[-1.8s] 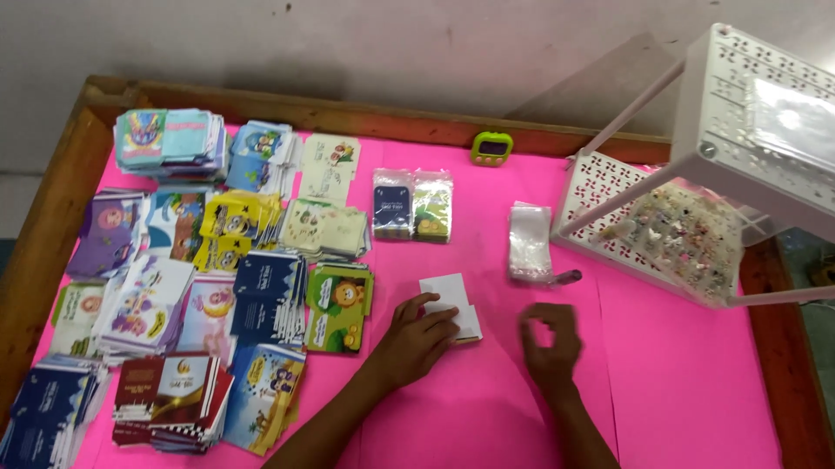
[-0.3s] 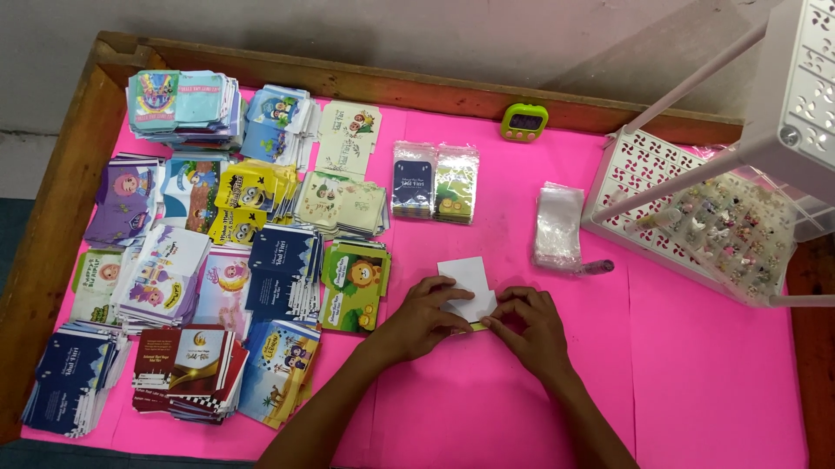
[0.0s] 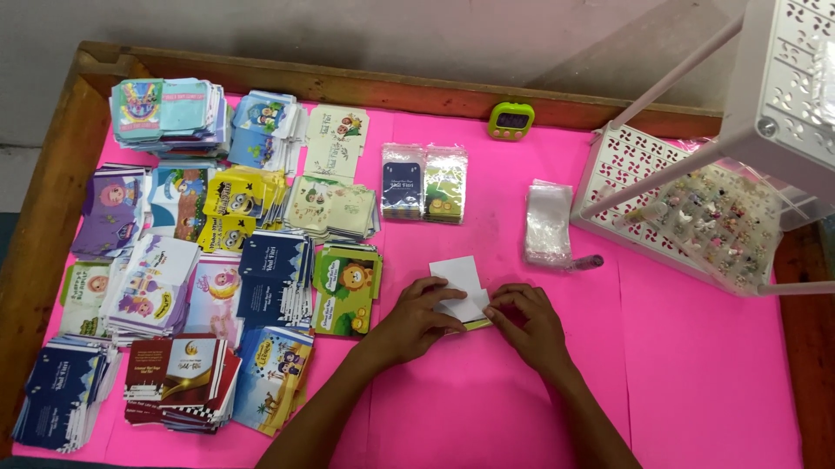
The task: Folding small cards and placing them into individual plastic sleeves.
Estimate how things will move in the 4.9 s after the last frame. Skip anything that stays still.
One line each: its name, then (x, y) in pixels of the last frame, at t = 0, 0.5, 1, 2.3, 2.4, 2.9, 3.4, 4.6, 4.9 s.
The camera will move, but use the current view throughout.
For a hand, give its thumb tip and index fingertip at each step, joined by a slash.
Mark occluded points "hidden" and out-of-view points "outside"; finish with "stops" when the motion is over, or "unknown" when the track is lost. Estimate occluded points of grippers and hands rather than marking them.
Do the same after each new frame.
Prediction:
right hand: (487, 311)/(490, 308) (483, 320)/(490, 310) (483, 320)/(491, 312) (484, 321)/(492, 307) (482, 323)/(492, 307) (485, 323)/(491, 307) (506, 312)/(509, 306) (482, 332)/(493, 348) (499, 326)/(509, 342)

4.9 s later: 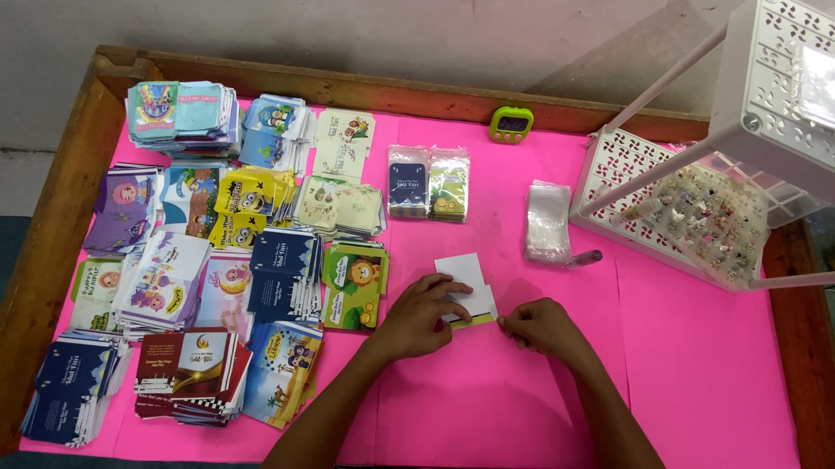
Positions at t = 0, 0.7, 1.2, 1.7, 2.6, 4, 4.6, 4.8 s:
green lion-print folding card with white inside: (465, 292) (464, 292) (466, 292) (465, 310) (462, 313) stops
left hand: (447, 329)/(466, 322) (448, 326)/(470, 306) (450, 326)/(470, 297) (471, 313)/(463, 305) (461, 308)/(474, 290) (458, 313)/(466, 291) stops
right hand: (501, 322)/(510, 338) (464, 338)/(472, 348) (507, 312)/(515, 328) (484, 315)/(491, 276) (502, 314)/(487, 287) (513, 302)/(494, 287) (474, 285)/(488, 303) (467, 287)/(485, 303)

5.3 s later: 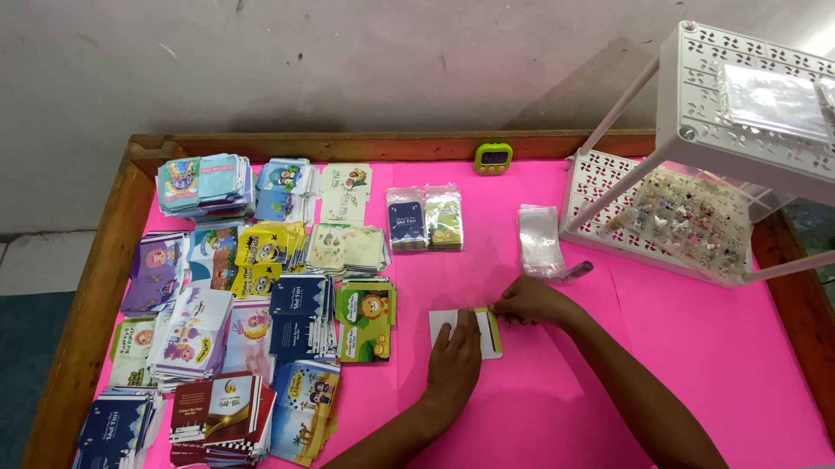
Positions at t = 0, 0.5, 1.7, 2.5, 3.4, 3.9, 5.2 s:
green lion-print folding card with white inside: (466, 335) (464, 333) (463, 315) (461, 290) (478, 293) (471, 292) (470, 290)
left hand: (468, 339)/(473, 315) (466, 338)/(472, 312) (466, 322)/(470, 305) (468, 318)/(470, 325) (480, 325)/(476, 314) stops
right hand: (493, 309)/(508, 323) (491, 307)/(493, 303) (495, 303)/(486, 298) (481, 325)/(478, 326) (490, 312)/(489, 324) (490, 315)/(482, 314) (481, 321)/(479, 314)

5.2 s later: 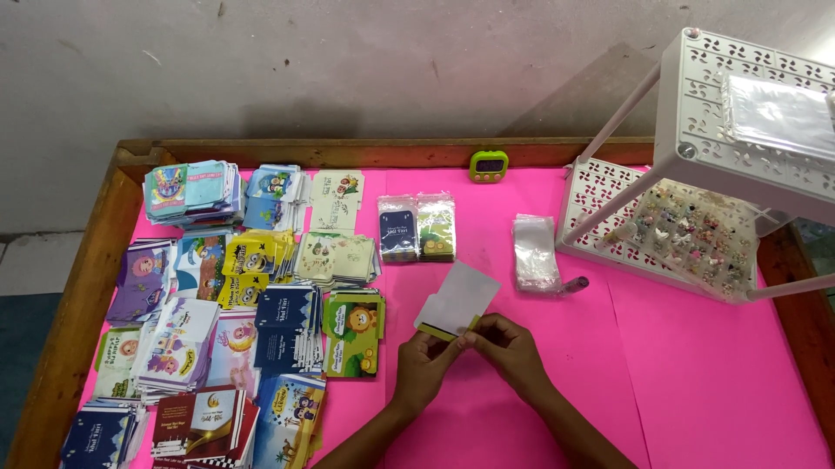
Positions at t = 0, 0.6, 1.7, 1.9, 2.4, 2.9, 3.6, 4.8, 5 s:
green lion-print folding card with white inside: (457, 304) (467, 304) (479, 326) (478, 325) (466, 320) stops
left hand: (466, 341)/(460, 331) (470, 349)/(468, 330) (464, 346)/(469, 335) (455, 337)/(465, 339) (454, 337)/(454, 324) (454, 337)/(455, 325) stops
right hand: (467, 337)/(466, 329) (483, 327)/(482, 338) (483, 321)/(481, 322) (484, 320)/(482, 323) (474, 334)/(472, 321) (475, 333)/(474, 323) (470, 338)/(473, 322) (471, 345)/(479, 329) (474, 345)/(481, 331)

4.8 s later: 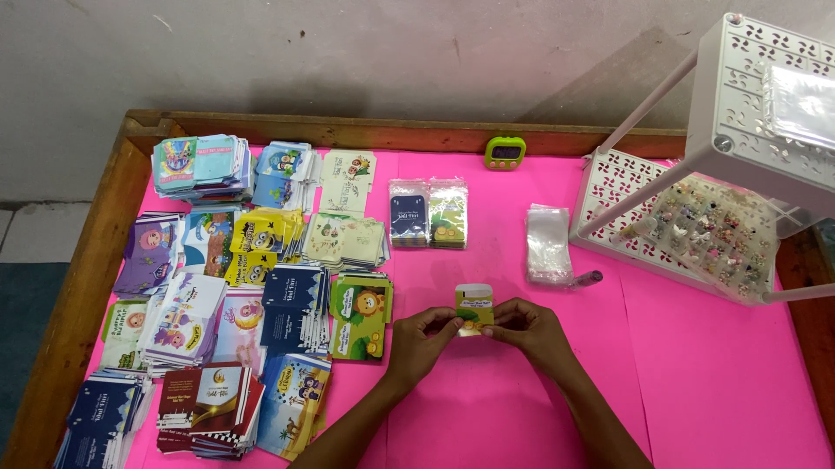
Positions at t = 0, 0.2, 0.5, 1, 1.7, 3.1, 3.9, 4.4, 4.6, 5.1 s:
green lion-print folding card with white inside: (474, 310) (474, 310) (475, 310) (471, 307) (470, 307) (484, 323) (479, 319) (470, 353) (469, 354) (447, 321)
left hand: (460, 317)/(461, 315) (462, 319)/(460, 315) (460, 318)/(461, 316) (459, 316)/(457, 312) (459, 316)/(459, 312) (466, 331)/(467, 323) (464, 327)/(463, 319) (465, 327)/(462, 327) (462, 326)/(461, 325) (428, 302)/(431, 303)
right hand: (479, 334)/(487, 319) (481, 334)/(489, 320) (483, 335)/(490, 321) (486, 331)/(485, 316) (485, 329)/(488, 314) (494, 314)/(495, 323) (490, 312)/(487, 316) (470, 333)/(462, 334) (473, 335)/(469, 341) (502, 312)/(495, 315)

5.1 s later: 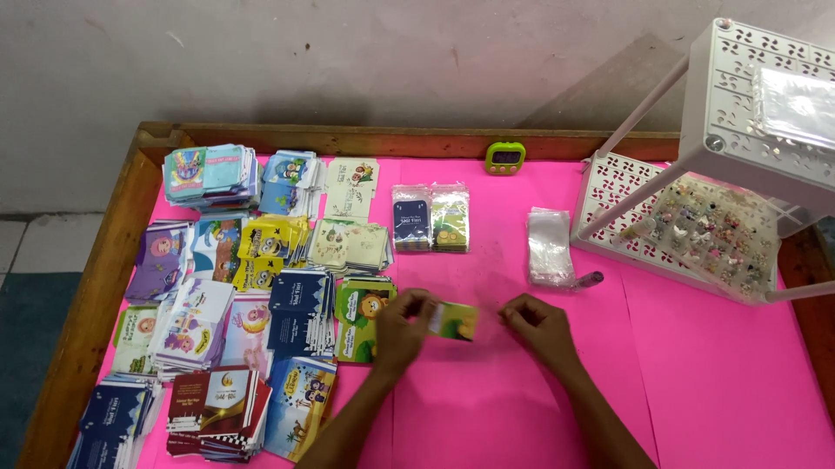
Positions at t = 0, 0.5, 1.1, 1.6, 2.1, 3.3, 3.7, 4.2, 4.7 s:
green lion-print folding card with white inside: (451, 320) (482, 332) (474, 357) (491, 341) (477, 340) (474, 338) (463, 326) (478, 318) (485, 315)
left hand: (433, 302)/(436, 303) (464, 323)/(463, 323) (464, 343)/(456, 343) (465, 344)/(454, 345) (469, 324)/(467, 317) (464, 315)/(463, 306) (446, 304)/(450, 306) (466, 326)/(457, 327) (468, 325)/(463, 322)
right hand: (505, 313)/(498, 316) (492, 311)/(486, 312) (476, 332)/(473, 335) (497, 314)/(497, 322) (486, 325)/(480, 322) (483, 327)/(479, 323) (494, 318)/(490, 315) (491, 319)/(489, 309) (477, 331)/(484, 300)

